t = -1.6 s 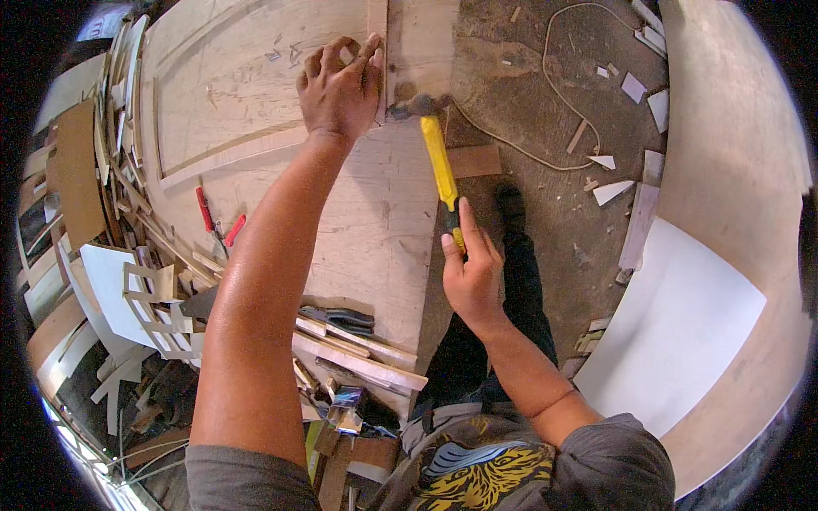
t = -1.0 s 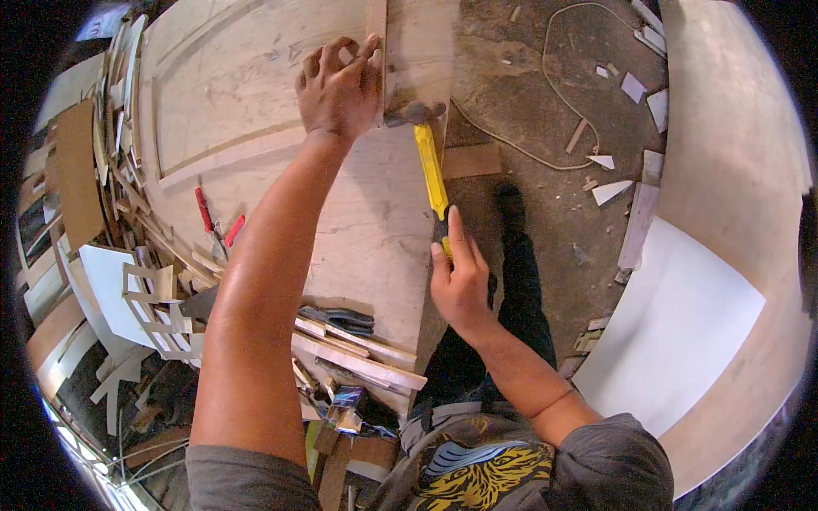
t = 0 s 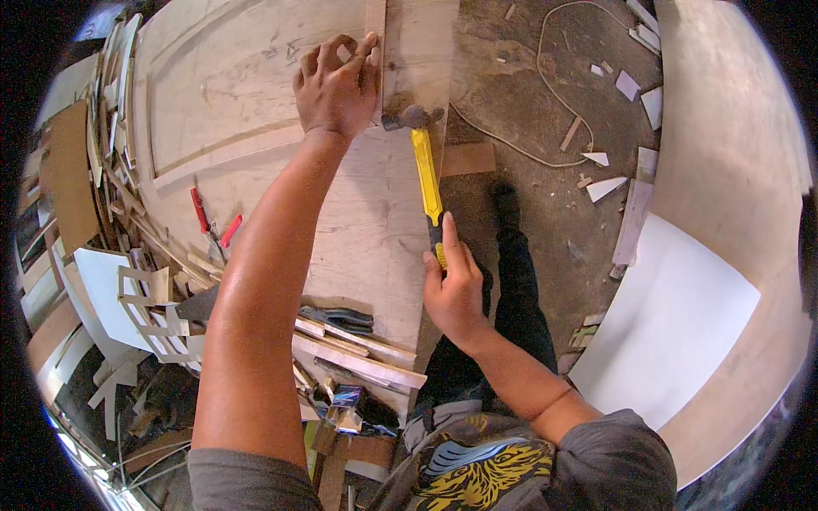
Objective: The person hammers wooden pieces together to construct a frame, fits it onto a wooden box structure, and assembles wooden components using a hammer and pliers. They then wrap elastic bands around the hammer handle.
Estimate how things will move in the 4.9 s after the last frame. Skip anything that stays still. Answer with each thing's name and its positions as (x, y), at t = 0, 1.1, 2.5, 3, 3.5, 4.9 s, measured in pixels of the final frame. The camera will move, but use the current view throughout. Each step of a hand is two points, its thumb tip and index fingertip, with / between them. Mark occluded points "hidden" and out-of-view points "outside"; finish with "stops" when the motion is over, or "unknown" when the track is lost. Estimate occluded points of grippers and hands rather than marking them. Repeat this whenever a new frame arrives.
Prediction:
yellow and black hammer: (428, 180) (419, 185) (430, 165) (341, 26) (284, 30) (307, 37)
rectangular wooden frame: (259, 69) (269, 62) (258, 62) (249, 45) (245, 38) (269, 22)
left hand: (374, 60)/(374, 38) (370, 60)/(374, 40) (362, 61)/(367, 37) (359, 69)/(354, 41) (360, 65)/(356, 45) (359, 71)/(349, 54)
right hand: (431, 256)/(453, 213) (395, 253)/(432, 213) (417, 238)/(446, 189) (398, 43)/(388, 18) (332, 7)/outside outside

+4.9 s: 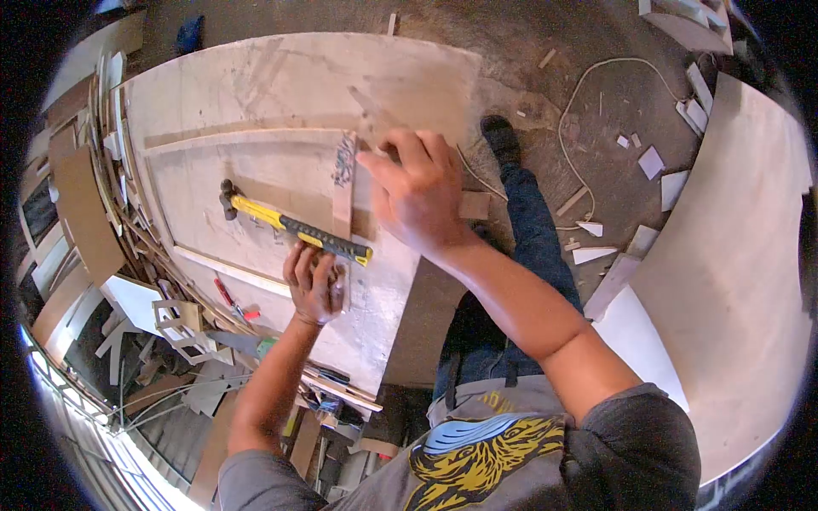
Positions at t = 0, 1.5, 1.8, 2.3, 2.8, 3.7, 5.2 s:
yellow and black hammer: (289, 225) (218, 183) (209, 191) (201, 199) (195, 215) (209, 199) (204, 206)
rectangular wooden frame: (249, 204) (217, 225) (221, 234) (209, 215) (228, 212) (238, 218) (229, 209)
left hand: (337, 275)/(328, 253) (335, 284)/(327, 262) (335, 265)/(317, 265) (291, 96)/(298, 179) (325, 118)/(359, 184) (324, 150)/(377, 148) (312, 175)/(368, 166)
right hand: (383, 173)/(366, 158) (238, 175)/(233, 158) (233, 185)/(214, 181) (212, 183)/(211, 188) (205, 205)/(206, 204) (165, 189)/(175, 208) (159, 229)/(157, 229)

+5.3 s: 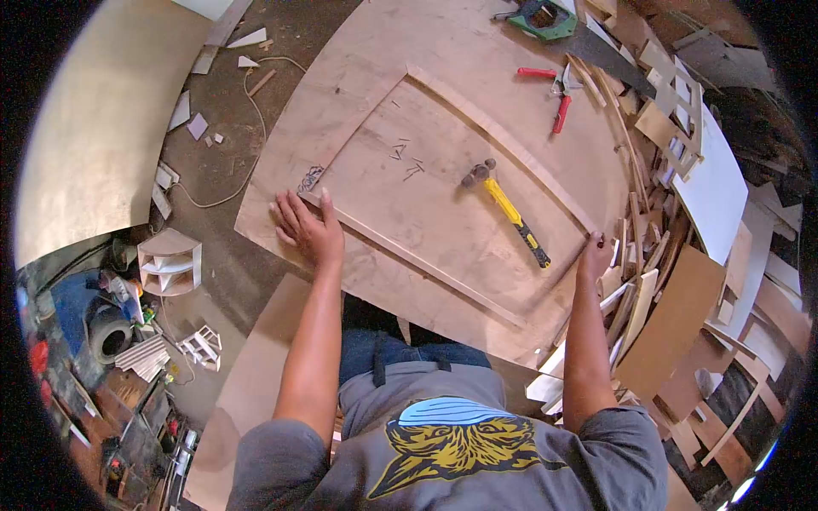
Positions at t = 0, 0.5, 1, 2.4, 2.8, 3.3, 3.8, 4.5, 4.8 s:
rectangular wooden frame: (455, 195) (458, 198) (453, 197) (454, 198) (453, 215) (442, 217) (423, 209) (390, 196) (375, 185)
left hand: (326, 196)/(288, 191) (326, 196)/(292, 187) (328, 196)/(292, 192) (332, 198)/(297, 187) (331, 195)/(299, 182) (334, 182)/(298, 169) (333, 185)/(299, 171) (318, 188)/(300, 178) (316, 187)/(305, 178)
right hand: (595, 232)/(604, 235) (596, 226)/(603, 226) (596, 224)/(603, 230) (596, 223)/(600, 229) (584, 213)/(598, 210) (410, 122)/(417, 111) (407, 106)/(417, 105) (308, 155)/(308, 149) (308, 158)/(307, 153)

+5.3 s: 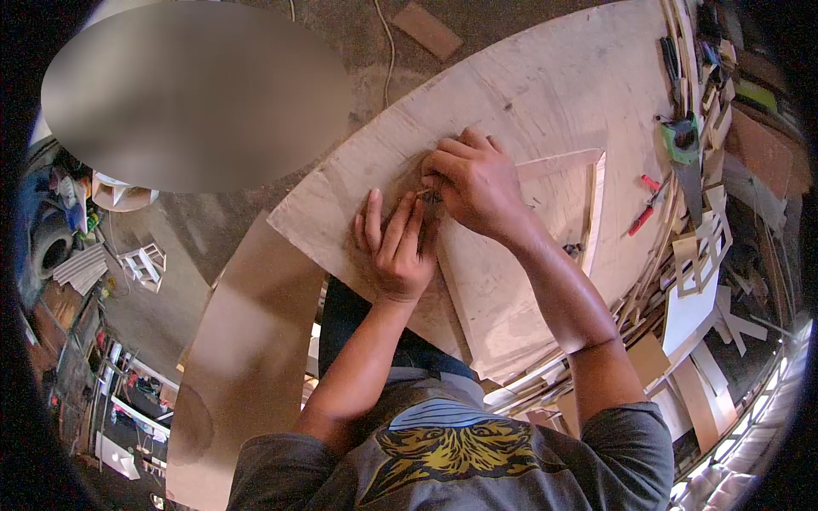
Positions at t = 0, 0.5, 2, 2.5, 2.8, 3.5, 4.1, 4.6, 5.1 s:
yellow and black hammer: (573, 250) (573, 250) (563, 275) (563, 265) (580, 214) (522, 161) (499, 146) (496, 148) (491, 153)
rectangular wooden frame: (514, 258) (517, 258) (522, 281) (521, 292) (525, 300) (521, 288) (529, 283) stops
left hand: (432, 221)/(419, 202) (431, 221)/(420, 202) (442, 223)/(423, 200) (443, 225)/(424, 202) (487, 249)/(491, 223) (499, 241)/(522, 217) (498, 248)/(519, 220) stops
right hand: (436, 180)/(439, 174) (436, 178)/(438, 172) (559, 257)/(577, 252) (568, 282)/(580, 280) (588, 245)/(603, 242) (543, 192)/(538, 161) (522, 169)/(504, 141) (526, 166)/(506, 140) (521, 176)/(498, 150)

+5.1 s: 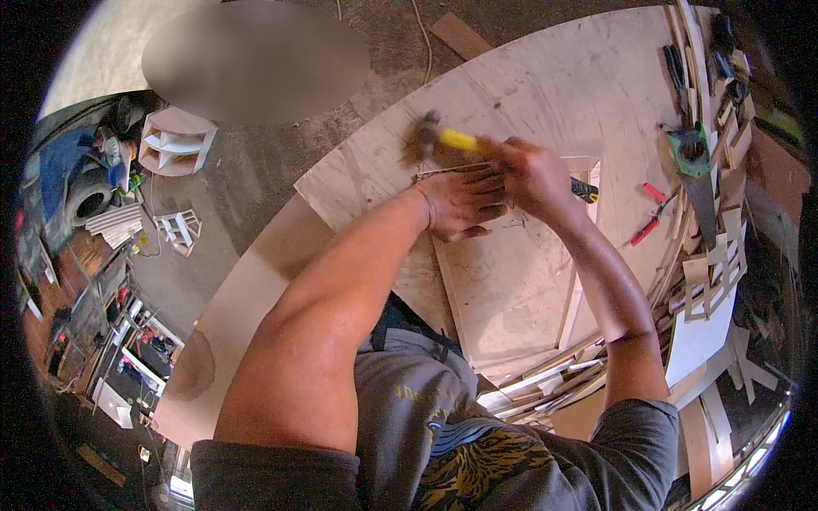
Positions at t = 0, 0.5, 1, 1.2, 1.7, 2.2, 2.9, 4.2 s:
yellow and black hammer: (496, 152) (491, 157) (497, 156) (496, 150) (500, 150) (502, 144) (501, 153) (516, 312)
rectangular wooden frame: (511, 266) (511, 265) (512, 265) (512, 264) (512, 266) (512, 267) (512, 272) (528, 307)
right hand: (502, 165)/(483, 141) (499, 166)/(478, 144) (501, 167)/(484, 142) (501, 163)/(482, 137) (501, 155)/(479, 136) (504, 154)/(478, 132) (499, 159)/(477, 139) (516, 310)/(528, 310)

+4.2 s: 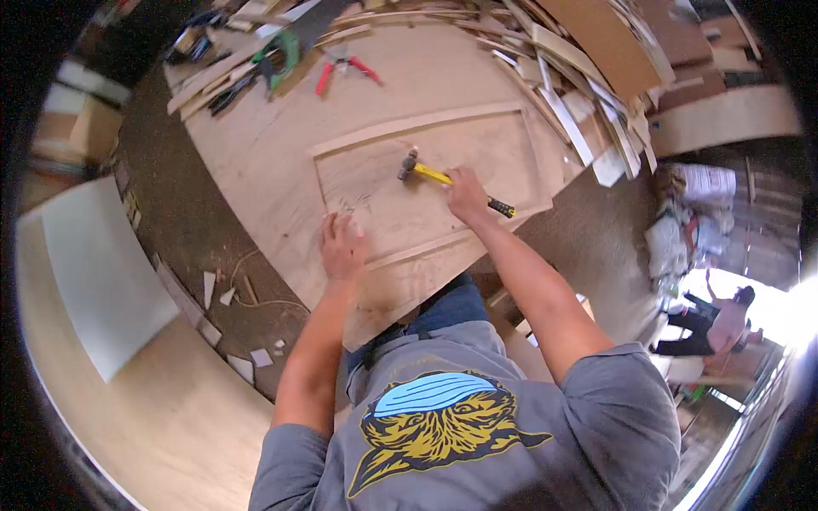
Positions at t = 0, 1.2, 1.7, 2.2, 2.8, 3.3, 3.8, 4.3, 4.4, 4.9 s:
yellow and black hammer: (454, 183) (427, 81) stops
rectangular wooden frame: (432, 183) (455, 178) (437, 188) (439, 190) (472, 179) (432, 193) (373, 166) (510, 277) (524, 306) (494, 400)
left hand: (360, 232)/(349, 217) (379, 147)/(376, 122) (383, 143)/(384, 123) (383, 125)/(372, 124) (326, 106)/(328, 108) (299, 115)/(306, 126) (308, 119)/(332, 124) (313, 160)/(326, 169) (317, 175)/(327, 185) (228, 283)/(243, 279)
right hand: (445, 187)/(446, 175) (478, 133)/(489, 127) (461, 231)/(462, 239) (478, 245)/(485, 247) (459, 326)/(477, 334) (424, 362)/(442, 372) (396, 438)/(410, 449) (462, 438)/(477, 444) (466, 439)/(480, 445) (442, 398)/(450, 407)

